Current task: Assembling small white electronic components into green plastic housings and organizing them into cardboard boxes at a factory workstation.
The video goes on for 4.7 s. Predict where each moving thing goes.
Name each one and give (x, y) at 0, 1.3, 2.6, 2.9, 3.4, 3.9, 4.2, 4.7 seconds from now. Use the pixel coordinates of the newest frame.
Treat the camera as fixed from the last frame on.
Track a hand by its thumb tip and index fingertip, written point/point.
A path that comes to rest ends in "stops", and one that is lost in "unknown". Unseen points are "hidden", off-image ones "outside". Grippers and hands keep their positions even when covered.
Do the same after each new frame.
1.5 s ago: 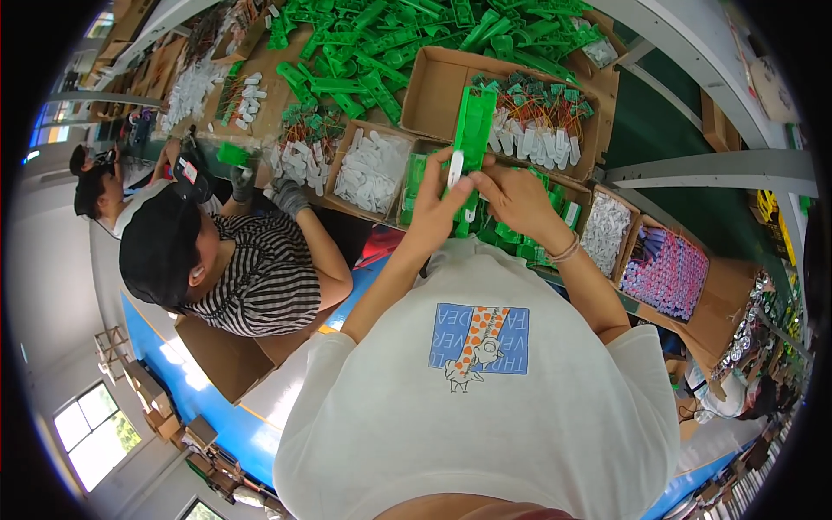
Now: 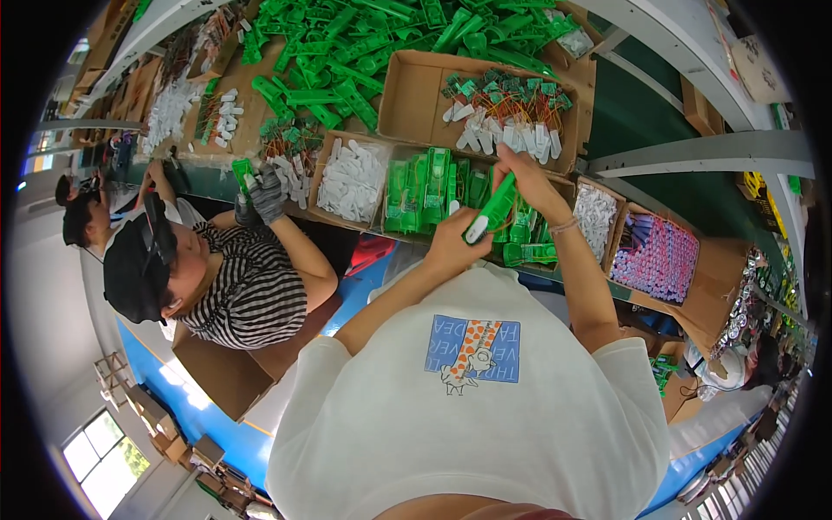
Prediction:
green plastic housing: hidden hidden (345, 271) (328, 269) (397, 218) (504, 228) (545, 249) (544, 251)
small wired circuit board: hidden (537, 154) (391, 146) hidden hidden hidden hidden hidden
white oval switch cover: hidden hidden hidden hidden hidden (536, 271) (554, 293) (568, 289)
left hand: (487, 241)/(486, 215) (364, 107)/(351, 110) (364, 273)/(366, 257) (348, 276)/(351, 256) (427, 222)/(427, 209) (517, 250)/(516, 233) (549, 268)/(550, 252) (559, 250)/(556, 248)
right hand: (497, 152)/(497, 192) (552, 143)/(544, 143) (375, 159)/(387, 153) (376, 157)/(379, 156) (432, 239)/(441, 229) (529, 285)/(541, 284) (560, 300)/(554, 294) (574, 293)/(568, 286)

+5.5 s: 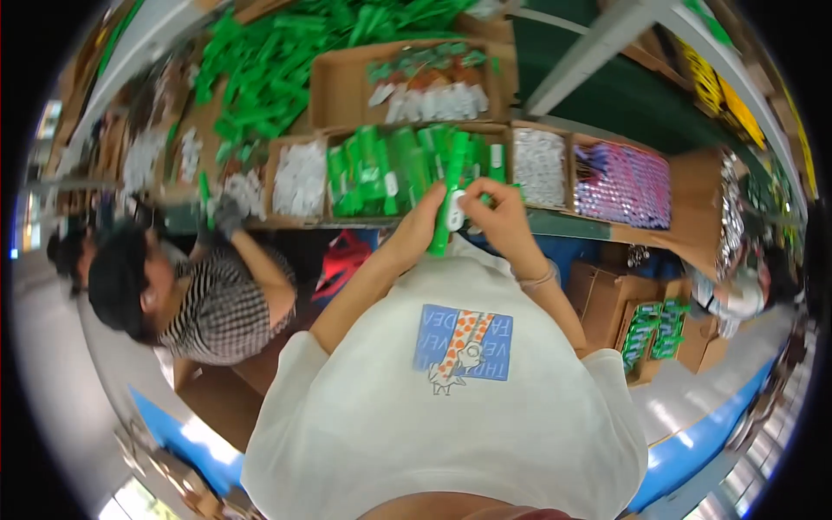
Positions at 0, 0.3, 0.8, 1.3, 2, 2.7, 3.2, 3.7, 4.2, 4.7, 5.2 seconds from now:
green plastic housing: (450, 192) (429, 197) (426, 177) (409, 148) (394, 147) (439, 139) (448, 146) (443, 148) (433, 150) (442, 174) (486, 179)
small wired circuit board: hidden hidden (461, 173) (460, 166) (471, 163) (446, 155) (442, 178) (437, 180) (430, 180) (456, 183) (480, 186)
white oval switch cover: (455, 211) (434, 210) (428, 192) (420, 184) (413, 182) (425, 151) (428, 167) (424, 168) (415, 169) (439, 178) (462, 187)
left hand: (438, 191)/(460, 196) (417, 189)/(444, 191) (434, 177)/(449, 173) (459, 178)/(433, 146) (449, 177)/(429, 151) (418, 147)/(445, 136) (423, 156)/(452, 140) (417, 159)/(426, 137) (427, 177)/(416, 141) (432, 190)/(431, 162) (460, 176)/(483, 170)
right hand: (459, 201)/(461, 204) (434, 197)/(439, 204) (485, 159)/(454, 167) (479, 163)/(456, 164) (461, 175)/(459, 164) (464, 162)/(470, 180) (450, 183)/(464, 194) (446, 181)/(459, 198) (440, 189)/(455, 203) (439, 198)/(450, 210) (478, 201)/(475, 215)

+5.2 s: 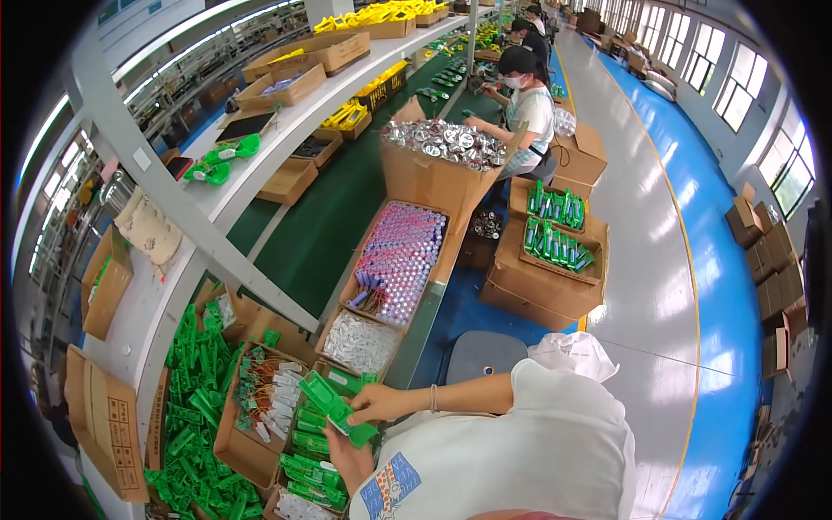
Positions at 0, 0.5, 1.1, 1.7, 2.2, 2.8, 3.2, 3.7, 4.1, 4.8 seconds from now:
green plastic housing: (338, 408) (345, 426) (352, 407) (327, 439) (342, 428) (341, 415) (264, 396) (324, 476) (351, 370) (376, 367)
small wired circuit board: (342, 415) (341, 428) (341, 444) (325, 459) hidden hidden hidden hidden hidden hidden
white oval switch cover: (337, 428) (346, 444) (329, 457) (312, 469) (339, 460) (323, 460) (252, 435) hidden hidden hidden
left hand: (327, 428)/(332, 405) (338, 442)/(348, 422) (322, 445)/(329, 421) (312, 459)/(312, 444) (342, 445)/(327, 442) (327, 450)/(308, 449) (259, 427)/(248, 431) (300, 487)/(290, 491) (343, 397)/(327, 398) (352, 400)/(323, 401)
right hand: (351, 423)/(364, 425) (362, 443)/(368, 442) (345, 439)/(353, 444) (329, 428)/(327, 428) (300, 419)/(310, 427) (252, 438)/(293, 441) (231, 394)/(235, 400) (305, 384)/(303, 382) (335, 369)/(335, 374) (368, 383)/(353, 380)

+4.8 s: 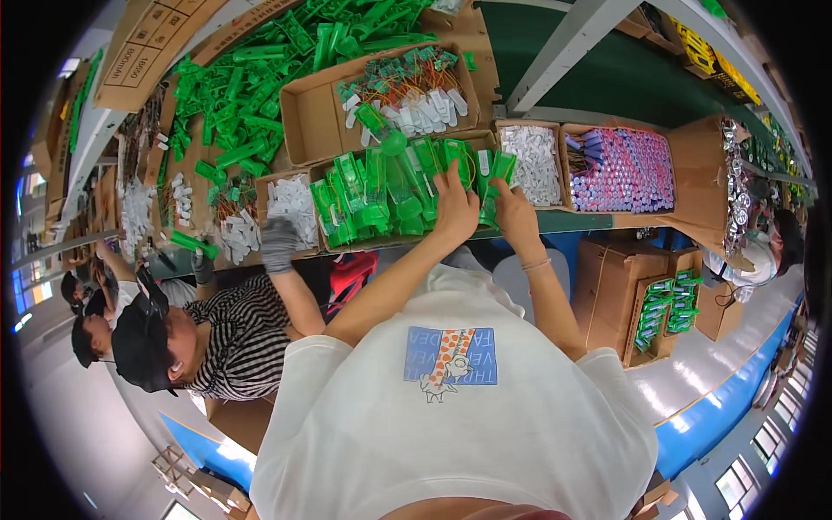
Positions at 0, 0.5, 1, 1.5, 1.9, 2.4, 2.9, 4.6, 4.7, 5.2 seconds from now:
green housing with round head: (381, 129) (381, 129) (405, 158) hidden hidden hidden hidden hidden hidden hidden
cardboard tray of assembled green housings: (410, 191) (410, 191) (410, 191) (410, 191) (406, 201) (409, 216) (411, 214) outside outside (179, 11)
empty cardboard tray: (150, 45) (150, 45) (150, 45) (150, 45) (150, 45) (88, 116) hidden (56, 166) (56, 166) (91, 99)
left hand: (475, 197)/(452, 163) (376, 127)/(350, 121) (440, 183)/(427, 157) (393, 262)/(392, 256) (185, 62)/(133, 27) (97, 198)/(62, 204) (373, 247)/(379, 238) (121, 84)/(170, 56) (126, 63)/(173, 48) (76, 151)/(88, 144)
right hand: (500, 201)/(494, 184) (479, 171)/(475, 156) (500, 178)/(505, 179) (494, 181)/(510, 187) (496, 196)/(506, 203) (494, 220)/(504, 228) (498, 222)/(507, 230) (669, 83)/(691, 27) (611, 80)/(616, 9) (237, 67)/outside

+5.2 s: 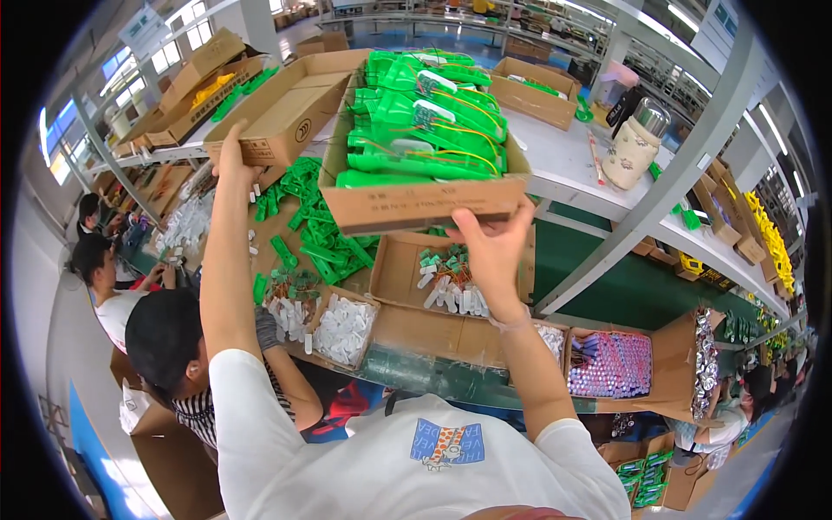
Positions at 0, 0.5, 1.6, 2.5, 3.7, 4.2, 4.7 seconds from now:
cardboard tray of assembled green housings: (426, 136) (392, 83) hidden hidden hidden hidden hidden
empty cardboard tray: (289, 107) (206, 109) (430, 358) stops
green plastic housing: hidden hidden hidden (340, 271) (361, 332) (358, 352) (395, 334)
white oval switch cover: hidden hidden hidden hidden (369, 335) (352, 358) (375, 349)
small wired circuit board: hidden hidden hidden hidden hidden (422, 259) (445, 244)
left hand: (241, 125)/(245, 132) (168, 244)/(149, 239) (375, 345)/(373, 335) (343, 273)/(337, 272) (351, 326)/(365, 324) (345, 345)/(365, 338) (390, 324)/(410, 322)
right hand: (462, 210)/(502, 185) (421, 129)/(452, 128) (496, 385)/(508, 365) (419, 291)/(415, 284) (367, 332)/(373, 337) (424, 264)/(427, 262) (453, 244)/(454, 239)

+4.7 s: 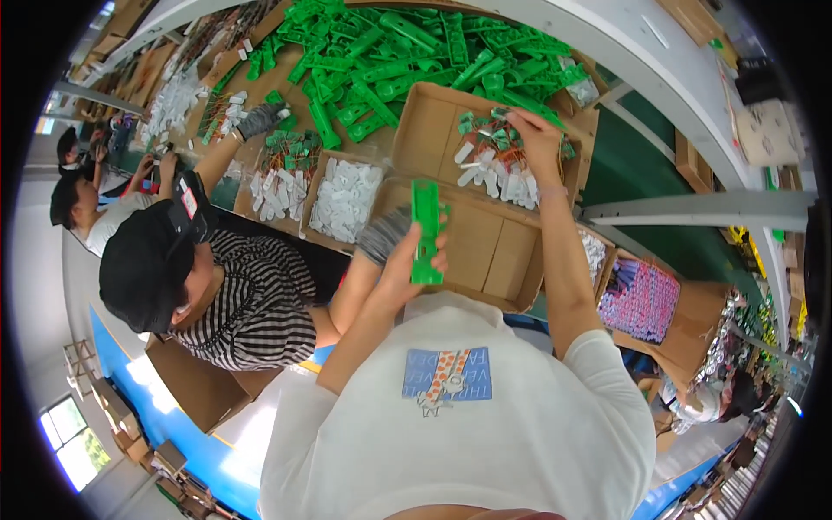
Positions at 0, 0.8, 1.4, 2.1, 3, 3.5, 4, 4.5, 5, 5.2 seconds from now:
green plastic housing: (425, 233) (459, 216) (472, 209) (490, 209) (468, 202) (478, 215) (485, 211) (492, 217) (478, 214) (466, 210)
white oval switch cover: (398, 249) (480, 249) (462, 218) (469, 226) (449, 222) (454, 235) (462, 229) (465, 236) (456, 232) (451, 228)
small wired circuit board: (501, 114) (512, 221) (488, 230) (485, 241) (464, 234) (468, 242) (471, 239) (477, 246) (470, 243) (463, 233)
left hand: (421, 221)/(445, 216) (508, 224)/(470, 187) (457, 204)/(483, 195) (470, 216)/(481, 181) (463, 234)/(470, 197) (468, 243)/(483, 214) (470, 249)/(471, 206) (473, 255)/(478, 210) (472, 254)/(476, 213) (452, 216)/(481, 202)
right hand: (512, 118)/(514, 111) (515, 226)/(517, 225) (501, 237)/(502, 247) (490, 249)/(496, 254) (472, 241)/(477, 245) (470, 258)/(466, 247) (477, 243)/(466, 232) (476, 248)/(472, 241) (474, 248)/(470, 245) (476, 241)/(462, 236)

